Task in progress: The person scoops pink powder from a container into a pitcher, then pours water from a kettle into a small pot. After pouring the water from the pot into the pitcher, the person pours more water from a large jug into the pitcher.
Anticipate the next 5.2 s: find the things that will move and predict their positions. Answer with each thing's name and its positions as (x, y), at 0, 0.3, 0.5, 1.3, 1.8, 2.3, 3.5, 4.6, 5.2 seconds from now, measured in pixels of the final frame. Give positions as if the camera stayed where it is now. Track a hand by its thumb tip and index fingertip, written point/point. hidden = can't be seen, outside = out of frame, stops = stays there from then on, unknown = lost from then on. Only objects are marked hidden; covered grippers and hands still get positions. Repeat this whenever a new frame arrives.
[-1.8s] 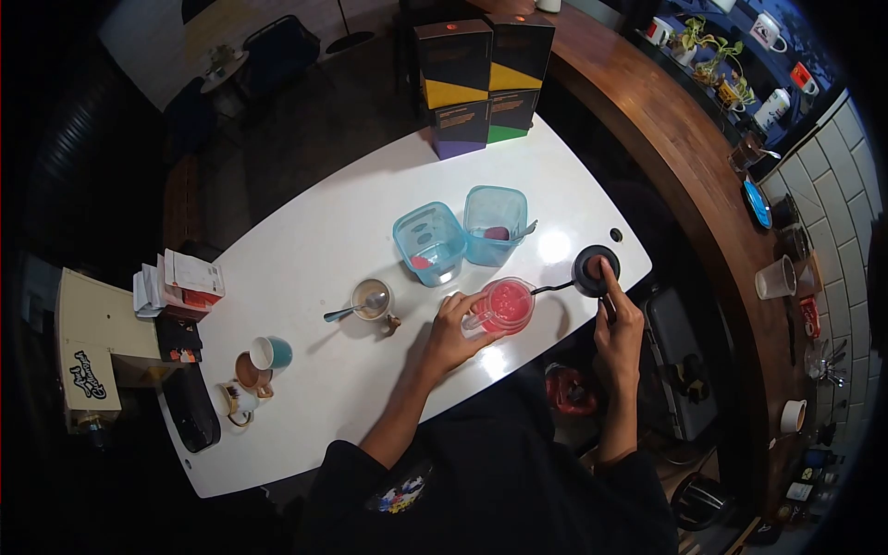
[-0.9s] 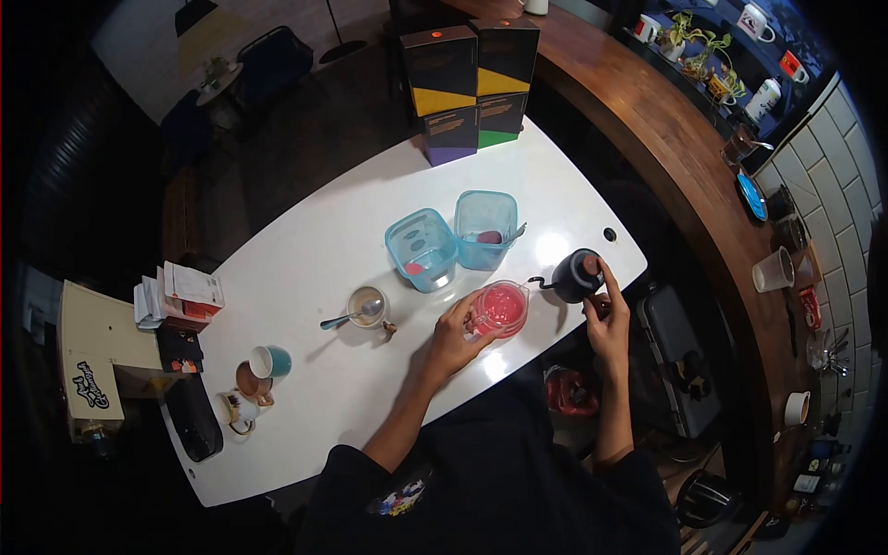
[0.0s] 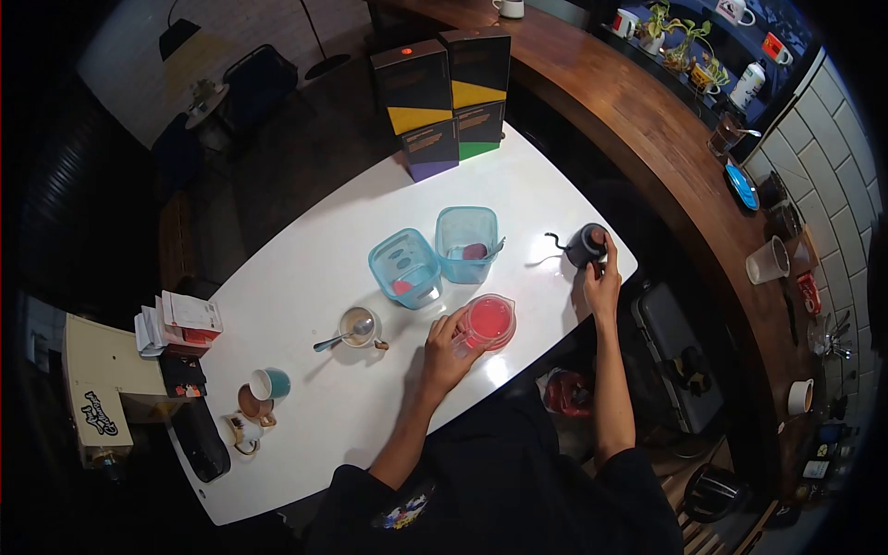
large translucent plastic jug: hidden hidden hidden hidden hidden hidden (362, 399) (363, 477) (411, 538)
left hand: (486, 344)/(468, 305) (485, 343)/(462, 311) (472, 351)/(451, 328) (490, 443)/(484, 432) (429, 508)/(425, 496) (375, 543)/(376, 533) (392, 504)/(394, 496) (349, 524)/(349, 515) (364, 543)/(376, 510)
right hand: (589, 264)/(608, 230) (588, 250)/(604, 216) (581, 246)/(603, 214) (533, 345)/(532, 347) (446, 488)/(450, 492) (391, 487)/(392, 491) (374, 399)/(376, 394) (378, 472)/(384, 469) (442, 546)/(460, 546)

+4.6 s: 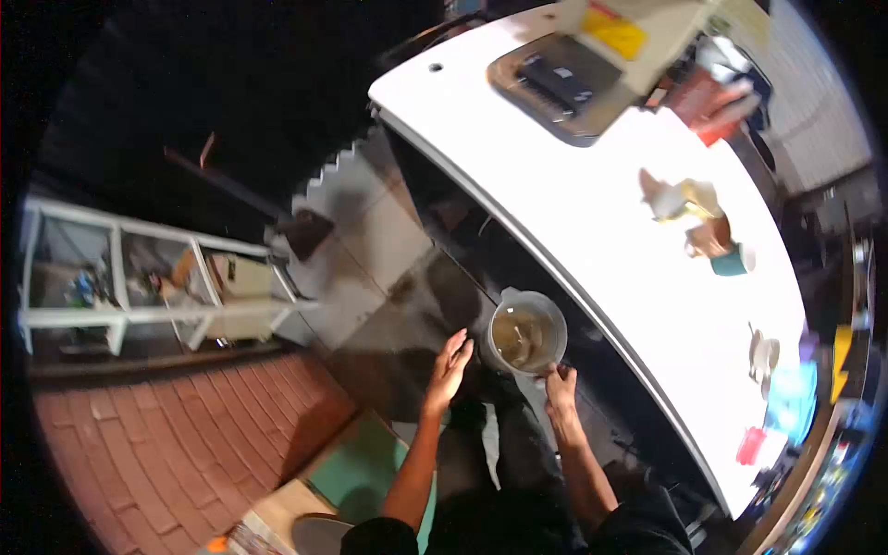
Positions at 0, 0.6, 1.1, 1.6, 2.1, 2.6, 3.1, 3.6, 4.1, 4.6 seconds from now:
large translucent plastic jug: (524, 333) (638, 503) (733, 548) (746, 549) (763, 531) (772, 511) (776, 506) stops
left hand: (468, 341)/(466, 328) (625, 461)/(641, 438) (762, 499)/(760, 497) (760, 483)/(772, 456) (753, 465)/(779, 431) (752, 465)/(771, 434) (749, 465)/(770, 432) stops
right hand: (550, 357)/(551, 362) (648, 537)/(633, 546) outside outside (763, 554)/outside (778, 526)/(762, 540) (785, 513)/(771, 527) stops

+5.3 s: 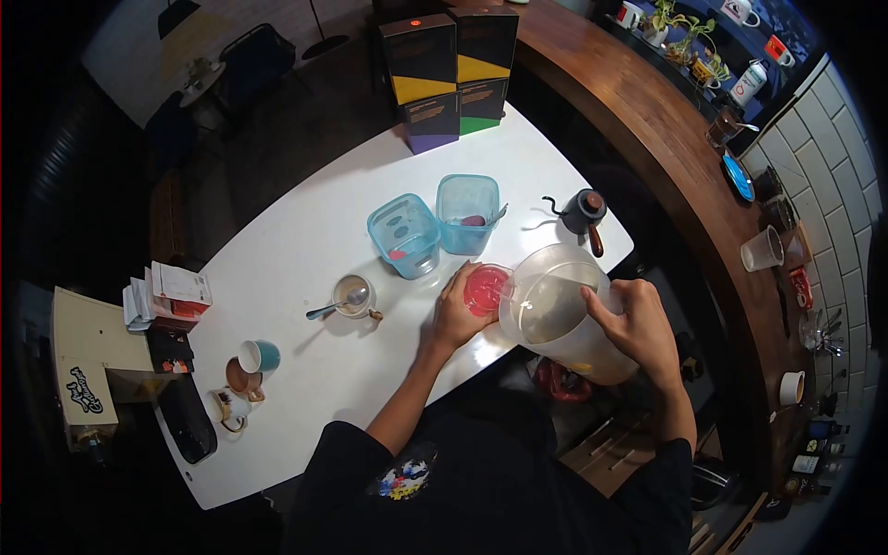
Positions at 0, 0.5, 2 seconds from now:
glass pitcher with pink drink: (484, 290) (485, 291) (486, 315)
large translucent plastic jug: (566, 311) (565, 313) (488, 435)
left hand: (505, 307)/(477, 262) (505, 307)/(478, 262) (430, 440)/(440, 425)
right hand: (585, 289)/(612, 304) (588, 295)/(612, 307) (521, 426)/(538, 427)

